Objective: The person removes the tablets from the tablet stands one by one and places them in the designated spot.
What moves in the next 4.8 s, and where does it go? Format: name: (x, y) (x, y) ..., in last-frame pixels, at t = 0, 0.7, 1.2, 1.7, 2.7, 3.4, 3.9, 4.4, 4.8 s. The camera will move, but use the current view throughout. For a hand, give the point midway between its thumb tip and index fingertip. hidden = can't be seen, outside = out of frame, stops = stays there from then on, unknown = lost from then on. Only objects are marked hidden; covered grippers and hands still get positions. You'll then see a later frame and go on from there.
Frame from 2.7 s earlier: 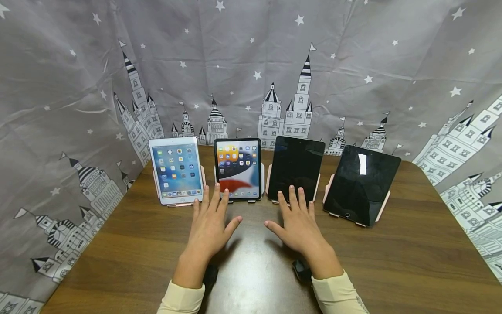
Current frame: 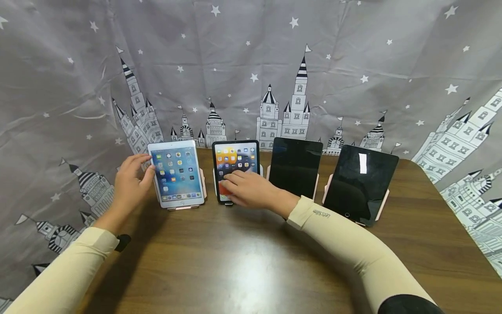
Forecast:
white tablet with blue wallpaper: (177, 174) (177, 174) (177, 174) (177, 174) (177, 176) (176, 177) (172, 178) (171, 184) (171, 192)
left hand: (151, 162) (141, 152) (144, 153) (147, 153) (146, 155) (143, 159) (139, 158) (139, 162) (140, 169)
right hand: (224, 191) (202, 177) (195, 165) (196, 157) (194, 156) (194, 157) (194, 158) (195, 163) (195, 168)

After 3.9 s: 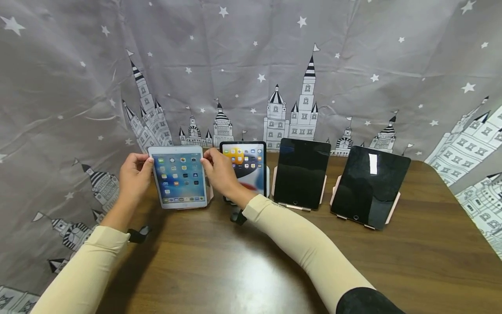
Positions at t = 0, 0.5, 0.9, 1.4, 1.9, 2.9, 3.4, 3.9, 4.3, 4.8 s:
white tablet with blue wallpaper: (180, 178) (178, 184) (179, 192) (177, 203) (174, 214) (169, 236) (168, 247) (172, 252) stops
left hand: (148, 158) (147, 162) (149, 169) (150, 178) (151, 187) (152, 207) (154, 218) (159, 223) stops
right hand: (201, 159) (202, 163) (202, 168) (201, 179) (199, 188) (198, 212) (201, 223) (203, 229) stops

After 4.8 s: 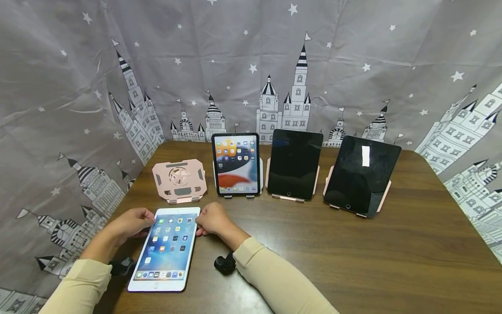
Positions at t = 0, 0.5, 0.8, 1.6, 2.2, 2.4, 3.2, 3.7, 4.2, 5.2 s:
left hand: (153, 222) (153, 222) (153, 222) (160, 207) (195, 166) (203, 156) (210, 147) (213, 146) (213, 148) (208, 149)
right hand: (198, 224) (198, 224) (198, 225) (206, 210) (244, 169) (252, 161) (261, 146) stops

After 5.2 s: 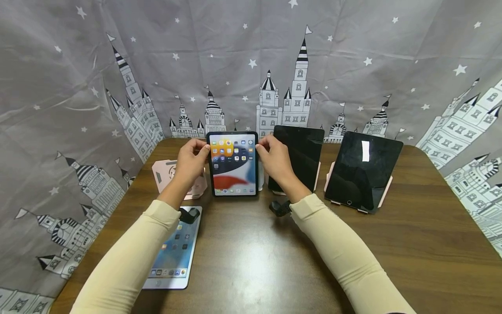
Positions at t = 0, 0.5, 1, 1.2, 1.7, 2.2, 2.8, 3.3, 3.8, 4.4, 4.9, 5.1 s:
black-framed tablet with colorful wallpaper: (233, 164) (233, 175) (231, 188) (230, 193) (225, 202) (223, 212) (220, 221) (222, 228) (221, 235) (219, 242) stops
left hand: (208, 147) (208, 156) (206, 169) (204, 172) (201, 179) (198, 188) (198, 196) (200, 202) (199, 211) (198, 218) stops
right hand: (258, 145) (258, 154) (255, 165) (254, 169) (250, 179) (248, 188) (247, 196) (249, 203) (248, 211) (249, 218) stops

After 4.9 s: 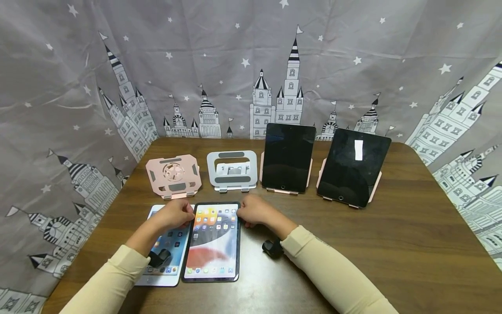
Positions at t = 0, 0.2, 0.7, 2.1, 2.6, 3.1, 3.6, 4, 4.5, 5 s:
left hand: (192, 219) (192, 219) (193, 219) (258, 148) (267, 134) (269, 134) (268, 134) (268, 132) (269, 133) (266, 139)
right hand: (243, 216) (244, 216) (243, 217) (313, 148) (317, 139) (316, 141) (316, 141) (317, 139) (318, 139) (317, 143)

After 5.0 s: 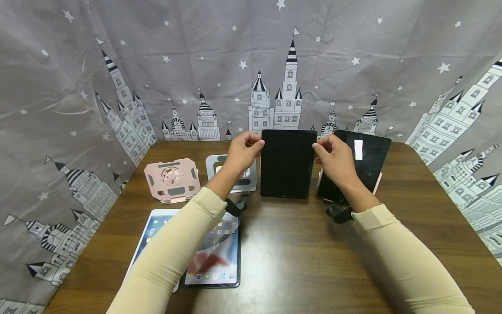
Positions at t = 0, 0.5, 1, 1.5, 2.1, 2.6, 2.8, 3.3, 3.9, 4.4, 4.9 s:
black tablet with screen off: (287, 164) (280, 176) (275, 186) (270, 196) (266, 209) (266, 216) (266, 220) (267, 230) (267, 235) (267, 240) (268, 241)
left hand: (264, 141) (256, 152) (250, 161) (244, 171) (240, 183) (240, 190) (240, 193) (240, 201) (240, 208) (240, 213) (240, 213)
right hand: (316, 145) (309, 155) (302, 165) (297, 174) (293, 185) (292, 191) (292, 194) (291, 202) (289, 207) (289, 212) (289, 213)

